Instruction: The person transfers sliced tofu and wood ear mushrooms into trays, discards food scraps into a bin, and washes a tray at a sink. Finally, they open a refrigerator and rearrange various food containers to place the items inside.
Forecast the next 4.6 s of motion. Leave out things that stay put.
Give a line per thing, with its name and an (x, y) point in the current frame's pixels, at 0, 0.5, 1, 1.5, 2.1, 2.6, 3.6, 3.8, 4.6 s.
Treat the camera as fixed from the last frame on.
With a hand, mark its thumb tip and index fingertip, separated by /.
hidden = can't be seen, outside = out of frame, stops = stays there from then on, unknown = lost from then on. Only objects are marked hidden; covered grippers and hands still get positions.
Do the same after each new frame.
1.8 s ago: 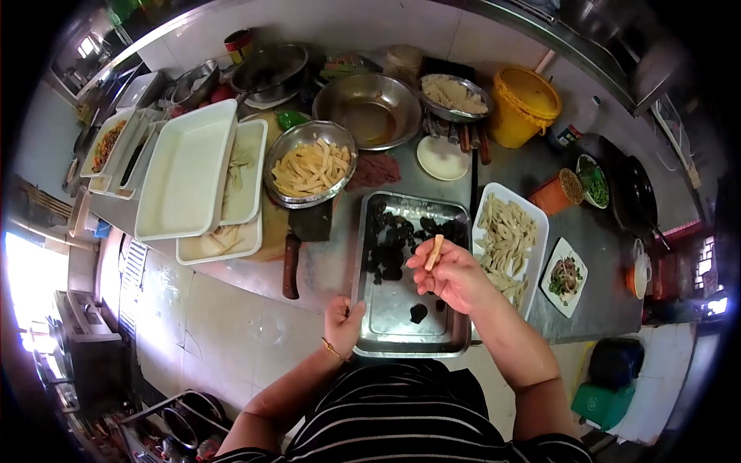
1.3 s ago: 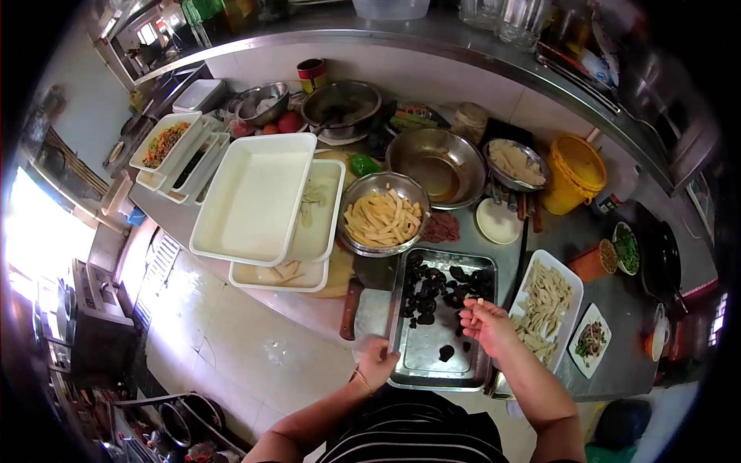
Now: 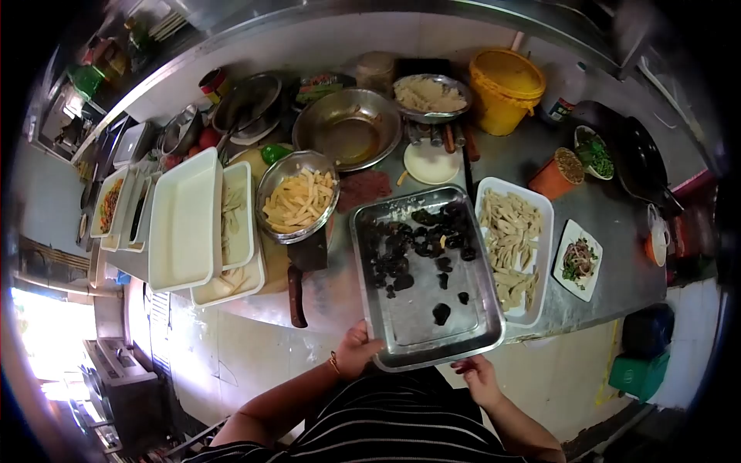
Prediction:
steel tray of wood ear mushrooms: (425, 275) (472, 238) (443, 250) (479, 272) (512, 250) (456, 285) (167, 395) (149, 383) (122, 332)
left hand: (385, 342)/(390, 326) (443, 339)/(445, 320) (347, 305)/(333, 276) (435, 307)/(435, 285) (481, 257)/(472, 250) (422, 298)/(409, 289) (165, 408)/(169, 405) (147, 398)/(149, 395) (121, 357)/(124, 347)
right hand: (467, 363)/(459, 362) (495, 328)/(498, 315) (483, 329)/(476, 317) (528, 327)/(532, 314) (544, 296)/(547, 286) (497, 330)/(498, 322) (192, 401)/(178, 382) (167, 374)/(154, 356) (125, 314)/(124, 298)

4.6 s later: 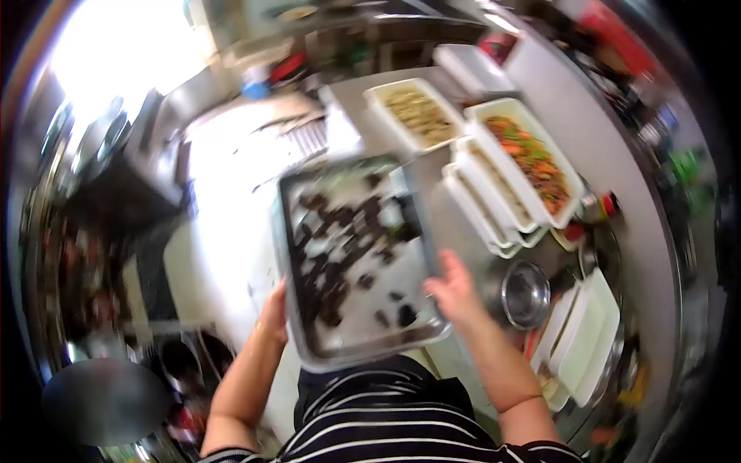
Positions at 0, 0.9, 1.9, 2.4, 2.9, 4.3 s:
steel tray of wood ear mushrooms: (359, 262) (322, 252) (429, 393) (408, 372) (403, 361) (407, 361)
refrigerator door: hidden (462, 354) (462, 420) stops
clear container of tofu cubes: hidden hidden (463, 316) (463, 316) (463, 316) (463, 342)
stack of steel bowls with tofu strips: hidden hidden hidden (486, 300) (486, 300) (487, 342)
left hand: (290, 274)/(318, 272) (272, 242)/(285, 253) (429, 369)/(424, 377) (417, 350)/(411, 357) (409, 343)/(401, 346) (443, 331)/(456, 323)
right hand: (430, 280)/(439, 252) (445, 296)/(445, 289) (399, 443)/(410, 449) (384, 388)/(389, 389) (388, 382)/(390, 379) (467, 370)/(470, 369)

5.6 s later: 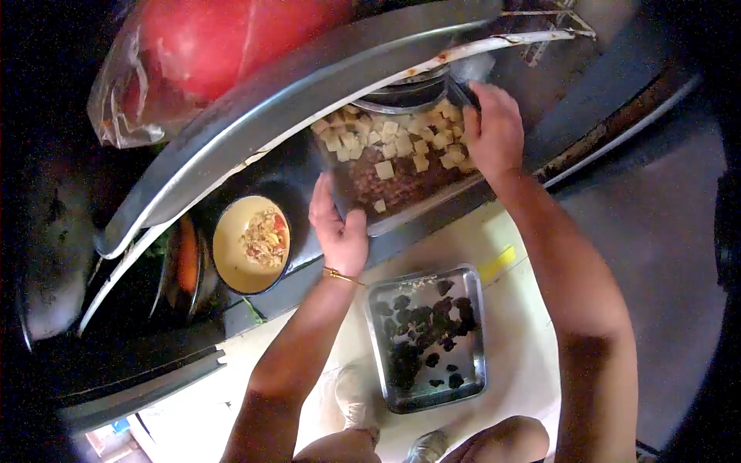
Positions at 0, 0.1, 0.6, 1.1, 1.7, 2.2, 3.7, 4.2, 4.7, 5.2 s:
clear container of tofu cubes: (399, 156) (397, 156) (403, 161) (385, 164) (397, 149) stops
stack of steel bowls with tofu strips: (399, 93) (399, 94) (422, 100) (415, 100) (432, 89) (431, 86) (484, 169) (499, 262) (428, 329) (405, 350)
steel bowl of dark food: hidden hidden hidden hidden hidden hidden (382, 104) (390, 86) stops
left hand: (353, 213)/(330, 177) (355, 215)/(330, 179) (352, 214)/(323, 177) (346, 208)/(303, 174) (344, 61)/(385, 49) (339, 68)/(329, 57) (371, 58)/(364, 52) (382, 85)/(377, 58) (350, 341)/(362, 313) (338, 377)/(320, 334)
right hand: (470, 100)/(478, 88) (449, 72)/(459, 65) (457, 54)/(451, 55) (451, 100)/(441, 100) (451, 107)/(434, 102) (472, 115)/(460, 111) (544, 208)/(543, 184) (542, 295)/(545, 272) (474, 321)/(471, 296) (472, 324)/(472, 306)

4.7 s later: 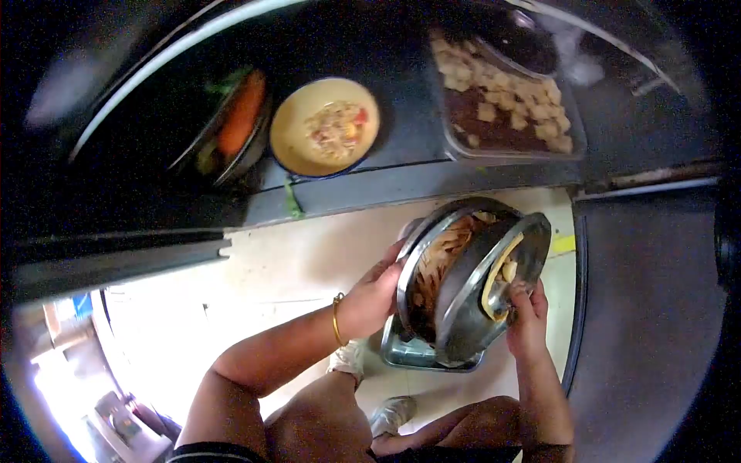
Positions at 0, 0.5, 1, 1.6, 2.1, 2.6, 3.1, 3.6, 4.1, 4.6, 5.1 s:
stack of steel bowls with tofu strips: (475, 281) (454, 293) (467, 267) (447, 296) (312, 269) (319, 312) (321, 315) (324, 311) (319, 312) (323, 259) (318, 138)
yellow enamel bowl of chopped food: (324, 127) (324, 127) (324, 127) (324, 127) (324, 127) (324, 127) (334, 149) hidden hidden hidden hidden
steel bowl of dark food: (518, 41) (518, 41) (518, 41) (518, 41) (518, 41) (518, 41) (518, 41) (518, 41) (518, 41) (518, 41) (489, 38)
left hand: (411, 264)/(422, 241) (370, 304)/(373, 247) (365, 295)/(362, 245) (348, 281)/(380, 262) (277, 313)/(271, 273) (291, 339)/(280, 314) (287, 343)/(281, 316) (291, 341)/(282, 314) (291, 342)/(280, 315) (277, 306)/(268, 273) (276, 192)/(273, 174)
right hand: (516, 290)/(518, 266) (525, 289)/(530, 272) (555, 273)/(560, 252) (507, 287)/(503, 266) (360, 257)/(378, 216) (330, 153)/(344, 142) (366, 222)/(376, 197) unknown

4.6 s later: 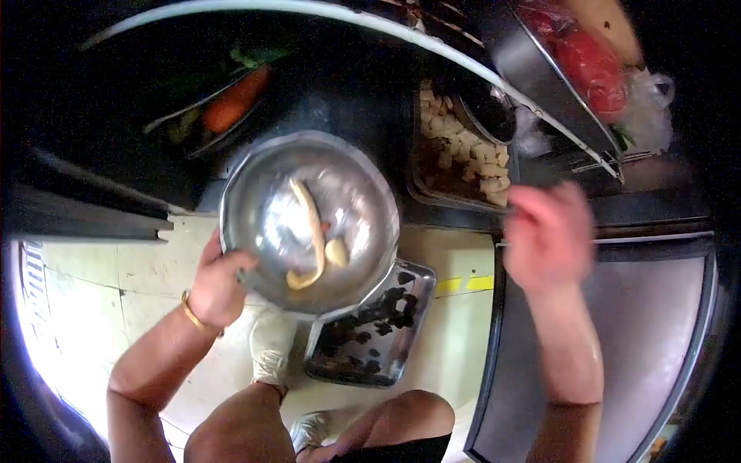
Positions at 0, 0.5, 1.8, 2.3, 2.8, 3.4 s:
stack of steel bowls with tofu strips: (310, 225) (340, 118) stops
left hand: (251, 261)/(251, 220) (302, 138)/(292, 127) (282, 186)/(277, 167) (288, 197)/(291, 184) (299, 217)/(307, 204) (455, 160)/(473, 193)
right hand: (504, 209)/(516, 194) (457, 105)/(476, 83) (467, 111)/(475, 90) (518, 84)/(529, 74) (494, 90)/(509, 74) (493, 111)/(505, 102)

